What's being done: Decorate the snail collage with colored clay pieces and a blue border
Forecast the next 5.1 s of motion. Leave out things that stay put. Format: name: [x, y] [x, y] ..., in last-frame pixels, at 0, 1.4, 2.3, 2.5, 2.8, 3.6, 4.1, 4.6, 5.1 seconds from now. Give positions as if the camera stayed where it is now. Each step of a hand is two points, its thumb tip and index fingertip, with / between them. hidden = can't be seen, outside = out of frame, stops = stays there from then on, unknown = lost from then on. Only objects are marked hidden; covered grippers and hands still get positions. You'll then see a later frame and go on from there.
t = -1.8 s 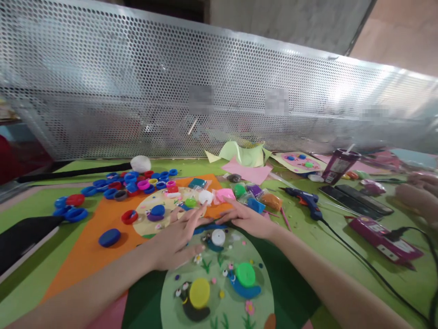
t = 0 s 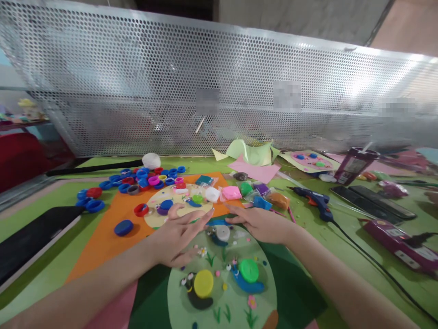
blue clay packet: [262, 204] [228, 216] [224, 223] [222, 223] [227, 216] [248, 207] [258, 202] [255, 204] [255, 204]
left hand: [199, 247]/[210, 214] [205, 219]/[205, 195] [204, 218]/[196, 180] [206, 219]/[195, 179] [205, 212]/[192, 174] [204, 217]/[207, 198] [203, 218]/[208, 218] [205, 215]/[212, 216] [207, 220]/[209, 222]
right hand: [248, 225]/[223, 206] [231, 223]/[220, 205] [225, 229]/[216, 211] [225, 229]/[217, 216] [231, 218]/[222, 202] [238, 211]/[234, 207] [237, 210]/[231, 209] stops

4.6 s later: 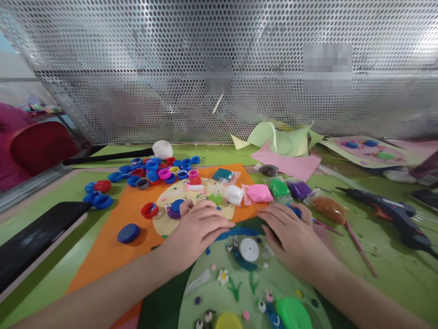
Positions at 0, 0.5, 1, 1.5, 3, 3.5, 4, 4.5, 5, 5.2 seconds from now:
left hand: [226, 226]/[235, 227] [229, 231]/[232, 235] [227, 228]/[231, 230] [228, 234]/[237, 231] [216, 247]/[234, 209] [217, 249]/[236, 210] [221, 261]/[238, 215] [221, 267]/[226, 210] [221, 256]/[225, 200] [219, 253]/[218, 195]

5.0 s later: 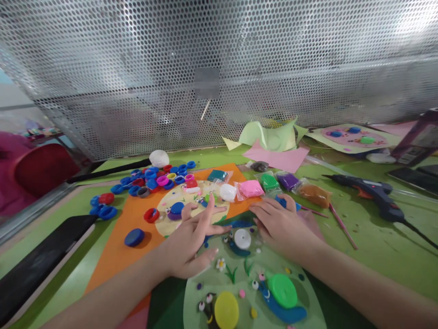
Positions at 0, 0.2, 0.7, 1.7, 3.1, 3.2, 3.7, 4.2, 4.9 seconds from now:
left hand: [216, 247]/[215, 197] [214, 243]/[207, 193] [213, 253]/[210, 202] [217, 266]/[218, 212] [212, 237]/[216, 197] [212, 238]/[218, 198] [212, 244]/[223, 204] [202, 231]/[206, 191] [194, 219]/[200, 185]
right hand: [260, 217]/[249, 214] [259, 216]/[249, 214] [259, 218]/[249, 213] [258, 217]/[250, 213] [261, 215]/[249, 212] [262, 215]/[248, 213] [259, 227]/[238, 225] [268, 234]/[234, 220] [272, 230]/[240, 205]

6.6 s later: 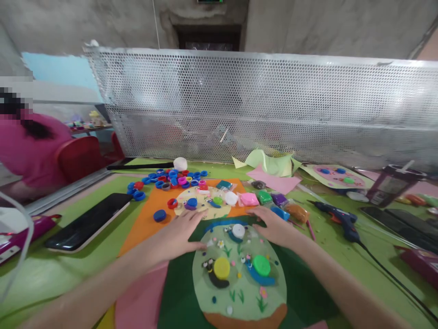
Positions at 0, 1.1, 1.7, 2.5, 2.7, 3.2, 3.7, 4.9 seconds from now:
green snail collage sheet: [238, 260] [239, 269] [233, 263] [232, 268] [231, 265] [227, 261] stops
dark blue hot glue gun: [342, 218] [342, 218] [342, 218] [342, 218] [342, 218] [342, 218] [339, 214] [296, 238]
left hand: [206, 245]/[207, 214] [206, 216]/[197, 221] [207, 206]/[199, 212] [207, 213]/[198, 218] [206, 213]/[198, 219] [256, 278]/[277, 246] [255, 259]/[282, 240] [247, 237]/[258, 221]
right hand: [257, 225]/[246, 214] [253, 207]/[255, 217] [242, 208]/[247, 220] [238, 217]/[249, 223] [245, 207]/[249, 218] [322, 217]/[320, 222] [338, 219]/[344, 218] [297, 252]/[311, 255]

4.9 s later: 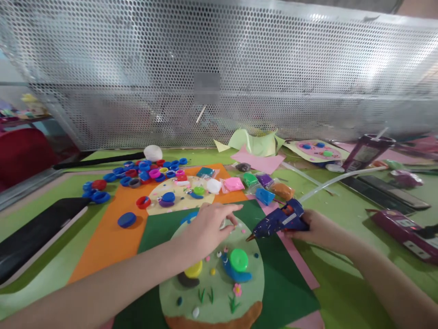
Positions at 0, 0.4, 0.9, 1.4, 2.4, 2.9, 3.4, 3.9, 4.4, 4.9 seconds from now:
dark blue hot glue gun: [282, 219] [281, 222] [282, 226] [282, 225] [299, 205] [301, 202] [301, 201] [300, 203] [302, 200] [323, 176]
left hand: [232, 227]/[242, 208] [234, 232]/[245, 220] [234, 236]/[244, 224] [235, 235]/[247, 222] [240, 240]/[250, 193] [240, 237]/[243, 187] [241, 237]/[251, 189] [243, 239]/[257, 197] [246, 237]/[256, 194] [232, 234]/[264, 213]
right hand: [283, 233]/[296, 234] [283, 232]/[293, 234] [287, 235]/[284, 236] [287, 233]/[287, 234] [296, 217]/[303, 224] [299, 214]/[304, 219] [298, 214]/[306, 220] [296, 216]/[307, 222] [297, 213]/[307, 217] [318, 187]/[324, 193]

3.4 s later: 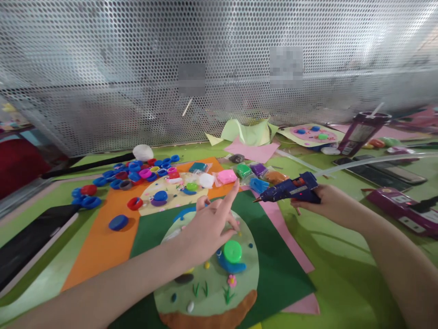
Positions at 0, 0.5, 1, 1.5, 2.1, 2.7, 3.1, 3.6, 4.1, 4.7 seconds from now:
dark blue hot glue gun: [292, 188] [291, 190] [293, 187] [314, 160] [332, 167] [323, 174] [319, 177] stops
left hand: [235, 229]/[240, 181] [237, 231]/[247, 189] [239, 229]/[246, 185] [226, 228]/[253, 204] [228, 230]/[251, 203] [225, 232]/[246, 198] [223, 225]/[239, 188] [160, 227]/[180, 209] [163, 236]/[183, 213] [164, 228]/[167, 191]
right hand: [291, 201]/[300, 206] [289, 203]/[301, 209] [290, 200]/[300, 204] [310, 172]/[317, 177] [326, 178]/[331, 178] [327, 179]/[335, 176] [333, 171]/[337, 171] [226, 199]/[221, 200] [229, 214]/[220, 205] [227, 222]/[216, 206]

